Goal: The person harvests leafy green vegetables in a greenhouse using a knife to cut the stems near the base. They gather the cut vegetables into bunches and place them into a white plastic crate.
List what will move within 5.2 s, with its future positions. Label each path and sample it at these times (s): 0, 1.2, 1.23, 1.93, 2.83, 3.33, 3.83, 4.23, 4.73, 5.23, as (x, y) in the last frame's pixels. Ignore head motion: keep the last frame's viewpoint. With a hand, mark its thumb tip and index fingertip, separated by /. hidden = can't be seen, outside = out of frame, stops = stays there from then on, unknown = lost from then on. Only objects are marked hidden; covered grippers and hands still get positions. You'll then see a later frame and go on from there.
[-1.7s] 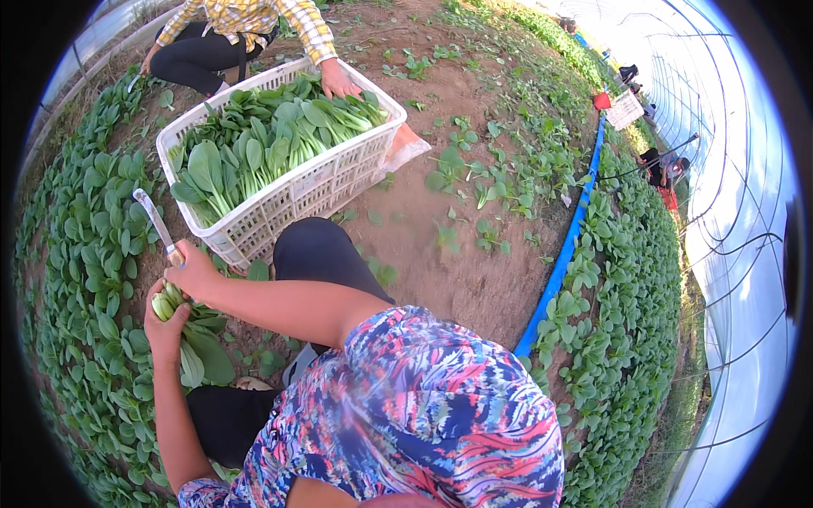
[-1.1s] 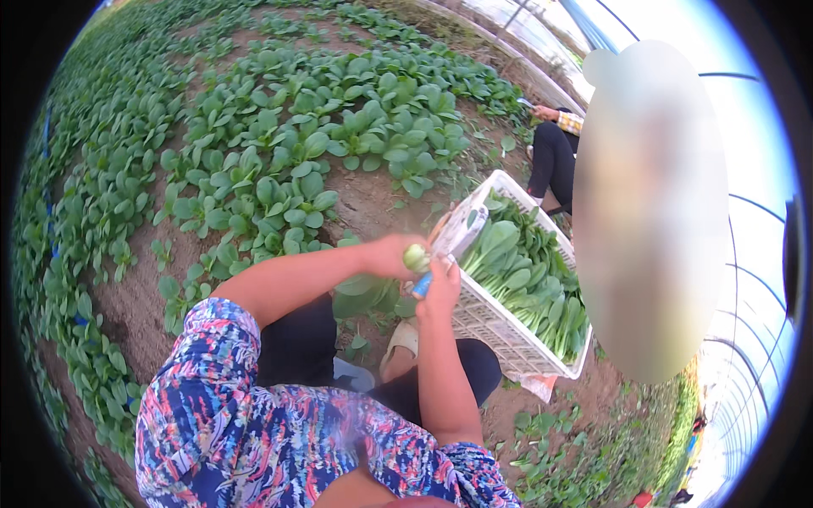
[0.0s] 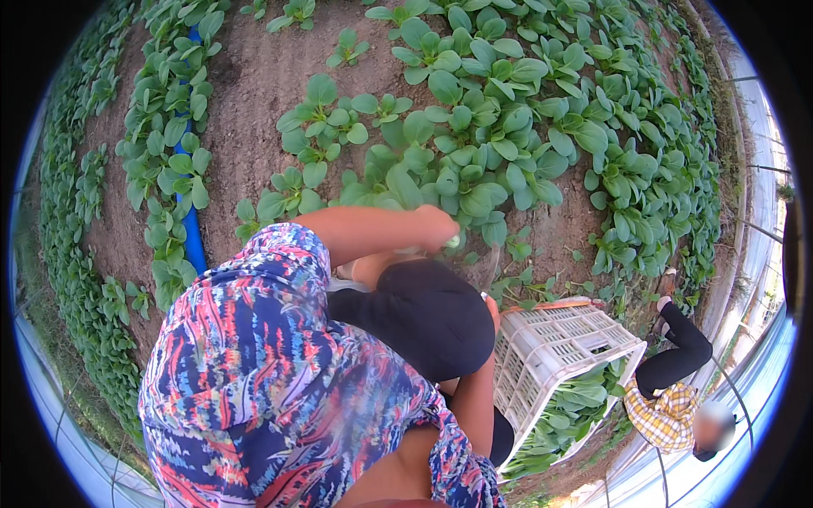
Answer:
curved knife with blue handle: hidden hidden hidden (474, 219) (465, 213) (540, 251) (568, 257) (548, 254) (488, 188) (483, 184)
bunch of bok choy: (413, 222) (460, 265) (469, 271) (420, 201) (424, 197) (471, 239) (521, 250) (510, 227) (464, 152) (463, 152)
left hand: (431, 244)/(438, 238) (465, 265)/(490, 256) (477, 275)/(501, 267) (438, 195)/(450, 190) (440, 189)/(452, 184) (458, 253)/(501, 251) (544, 258)/(553, 245) (526, 231)/(535, 225) (470, 152)/(479, 146) (470, 153)/(479, 146)
right hand: (471, 302)/(471, 295) (457, 269)/(465, 258) (457, 269)/(465, 259) (468, 236)/(476, 226) (459, 225)/(461, 217) (526, 250)/(529, 246) (546, 255)/(555, 252) (534, 254)/(539, 249) (477, 205)/(485, 196) (472, 196)/(476, 189)

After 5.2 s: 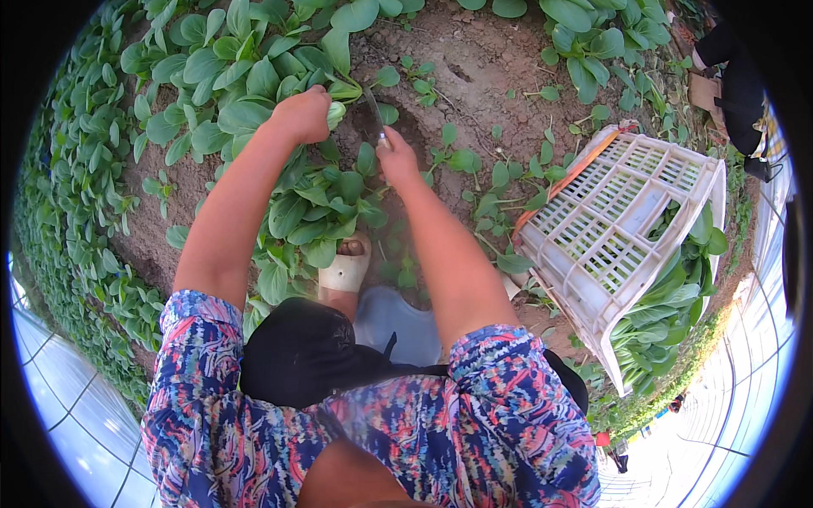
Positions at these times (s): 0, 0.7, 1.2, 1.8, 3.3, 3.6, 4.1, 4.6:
curved knife with blue handle: (379, 122) (485, 98) (698, 155) hidden (749, 343) (729, 329) (698, 376) (399, 144)
bunch of bok choy: (311, 133) (331, 171) (369, 260) (522, 440) (718, 322) (670, 269) (691, 333) hidden
left hand: (316, 129)/(322, 107) (352, 180)/(388, 134) (401, 335)/(487, 278) (574, 497)/(662, 432) (728, 369)/(738, 323) (706, 369)/(718, 304) (687, 405)/(715, 350) (243, 247)/(258, 204)
right hand: (377, 148)/(381, 132) (463, 123)/(470, 103) (616, 214)/(650, 167) (659, 442)/(711, 401) (708, 334)/(726, 342) (663, 270)/(677, 269) (748, 330)/(758, 295) (418, 194)/(411, 136)

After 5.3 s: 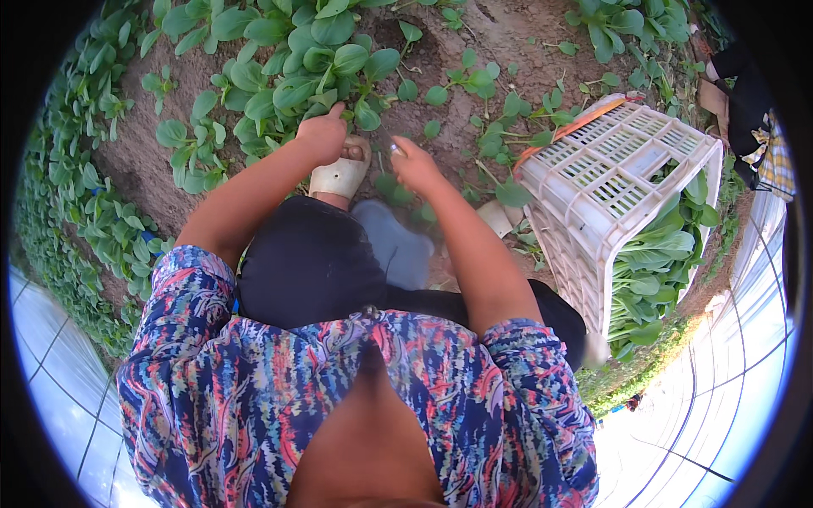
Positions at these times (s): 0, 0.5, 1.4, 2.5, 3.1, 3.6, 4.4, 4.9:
curved knife with blue handle: (390, 142) (379, 144) (435, 114) (459, 96) (373, 91) (371, 100) (470, 56) (390, 45)
bunch of bok choy: (324, 91) (321, 98) (363, 121) (384, 158) (300, 137) (305, 122) (373, 110) (321, 37)
left hand: (334, 145)/(335, 130) (334, 142)/(331, 125) (368, 152)/(376, 134) (412, 156)/(432, 131) (321, 114)/(327, 97) (319, 114)/(323, 100) (391, 113)/(424, 71) (329, 32)/(343, 18)
right hand: (393, 156)/(394, 141) (385, 158)/(386, 144) (418, 137)/(429, 120) (444, 126)/(446, 108) (388, 123)/(387, 101) (376, 118)/(378, 104) (437, 86)/(462, 58) (398, 76)/(403, 56)

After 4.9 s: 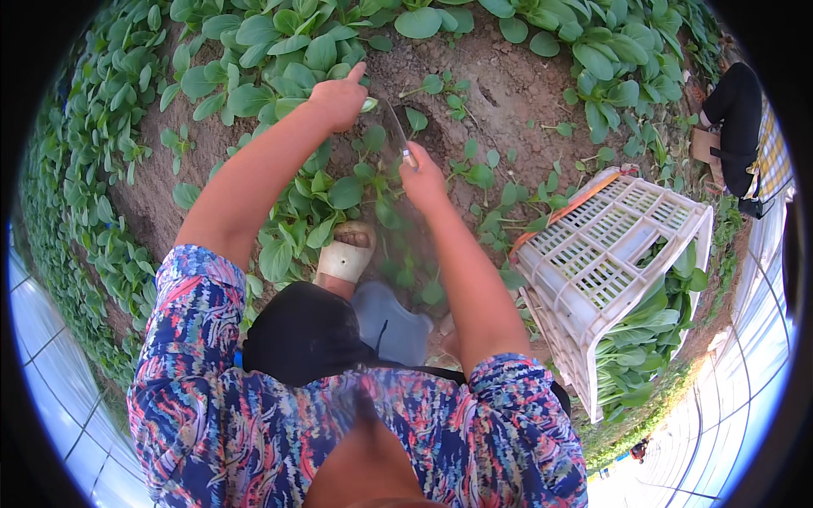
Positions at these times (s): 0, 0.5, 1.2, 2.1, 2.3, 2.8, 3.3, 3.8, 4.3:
curved knife with blue handle: (398, 132) (377, 117) (382, 113) (463, 71) (465, 83) (362, 112) (364, 114) (451, 100) (417, 118)
bunch of bok choy: (333, 121) (301, 130) (305, 124) (388, 140) (410, 163) (311, 149) (311, 147) (353, 197) (359, 187)
left hand: (341, 118)/(354, 102) (307, 130)/(318, 110) (312, 131)/(320, 103) (404, 143)/(427, 107) (436, 166)/(439, 129) (313, 140)/(317, 122) (315, 140)/(318, 114) (359, 201)/(382, 155) (371, 187)/(379, 157)
right hand: (404, 165)/(410, 143) (382, 133)/(384, 116) (381, 135)/(389, 120) (445, 138)/(473, 82) (440, 131)/(461, 90) (374, 140)/(374, 120) (371, 134)/(373, 119) (427, 124)/(449, 98) (407, 143)/(412, 119)

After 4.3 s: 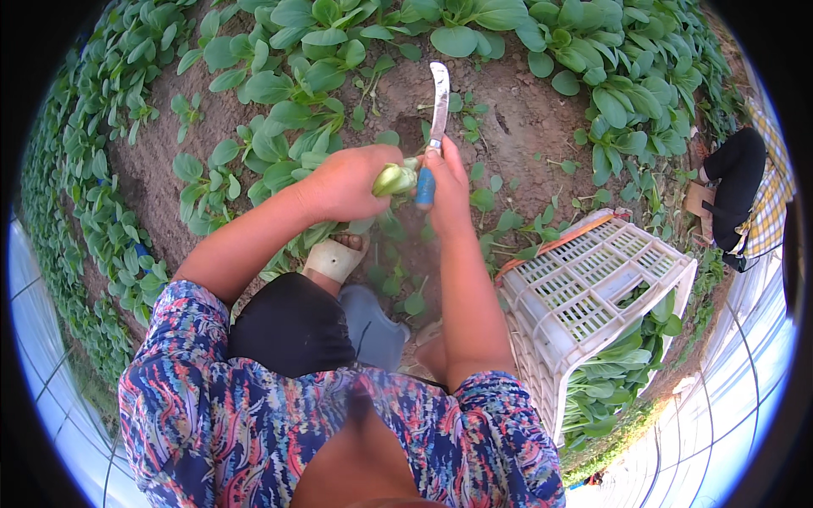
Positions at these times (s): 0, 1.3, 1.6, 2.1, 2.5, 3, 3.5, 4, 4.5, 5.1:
curved knife with blue handle: (436, 133) (448, 115) (449, 112) (428, 109) (475, 86) (370, 95) (369, 92) (476, 94) (468, 87) (394, 109)
bunch of bok choy: (368, 190) (334, 196) (359, 166) (369, 162) (365, 142) (311, 127) (303, 126) (337, 174) (345, 172) (333, 137)
left hand: (381, 194)/(394, 166) (344, 204)/(371, 168) (376, 173)/(390, 140) (372, 168)/(390, 137) (379, 138)/(393, 110) (317, 110)/(323, 86) (316, 113)/(319, 86) (344, 180)/(373, 136) (357, 174)/(386, 132) (344, 130)/(354, 97)
right hand: (422, 156)/(430, 133) (419, 147)/(439, 121) (411, 145)/(430, 119) (421, 130)/(421, 118) (432, 120)/(447, 104) (379, 119)/(380, 98) (378, 111)/(382, 96) (439, 124)/(459, 103) (438, 130)/(451, 116) (387, 135)/(391, 119)

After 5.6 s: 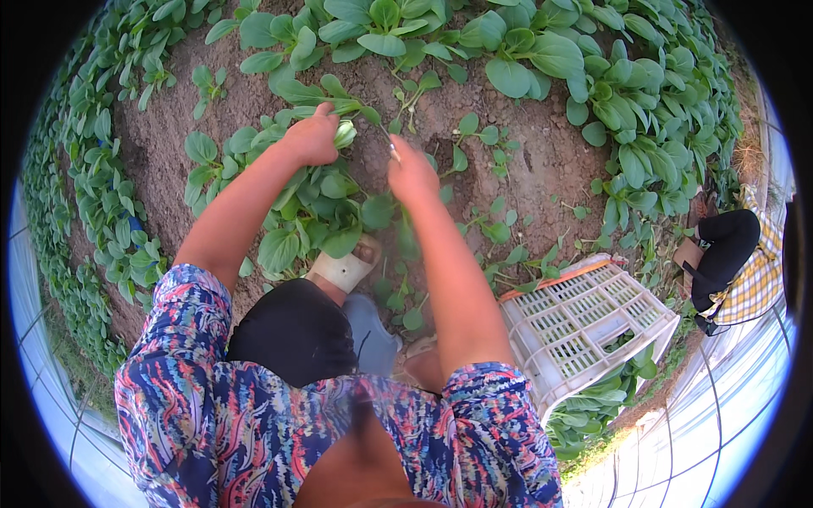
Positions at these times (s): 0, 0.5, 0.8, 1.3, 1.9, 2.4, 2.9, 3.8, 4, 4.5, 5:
curved knife with blue handle: (387, 140) (379, 127) (431, 125) (520, 141) (520, 155) (525, 190) (388, 257) (369, 231) (369, 230) (371, 226) (421, 259)
bunch of bok choy: (320, 163) (318, 160) (316, 167) (347, 201) (382, 244) (300, 157) (312, 254) (311, 223) (311, 222) (312, 220) (316, 244)
single small bok choy plant: hidden hidden hidden (432, 195) (447, 215) (489, 231) (516, 239) stops
left hand: (328, 150)/(330, 126) (327, 148)/(327, 124) (337, 159)/(349, 131) (359, 186)/(419, 157) (403, 264)/(448, 229) (329, 147)/(360, 115) (318, 257)/(333, 241) (318, 217)/(331, 206) (321, 216)/(330, 204) (321, 215)/(331, 202) (318, 250)/(348, 232)
right hand: (395, 163)/(395, 137) (386, 150)/(387, 131) (419, 151)/(433, 128) (502, 168)/(504, 133) (493, 182)/(507, 147) (505, 221)/(524, 199) (412, 284)/(403, 264) (396, 240)/(389, 234) (398, 234)/(390, 230) (393, 231)/(391, 226) (450, 270)/(448, 261)

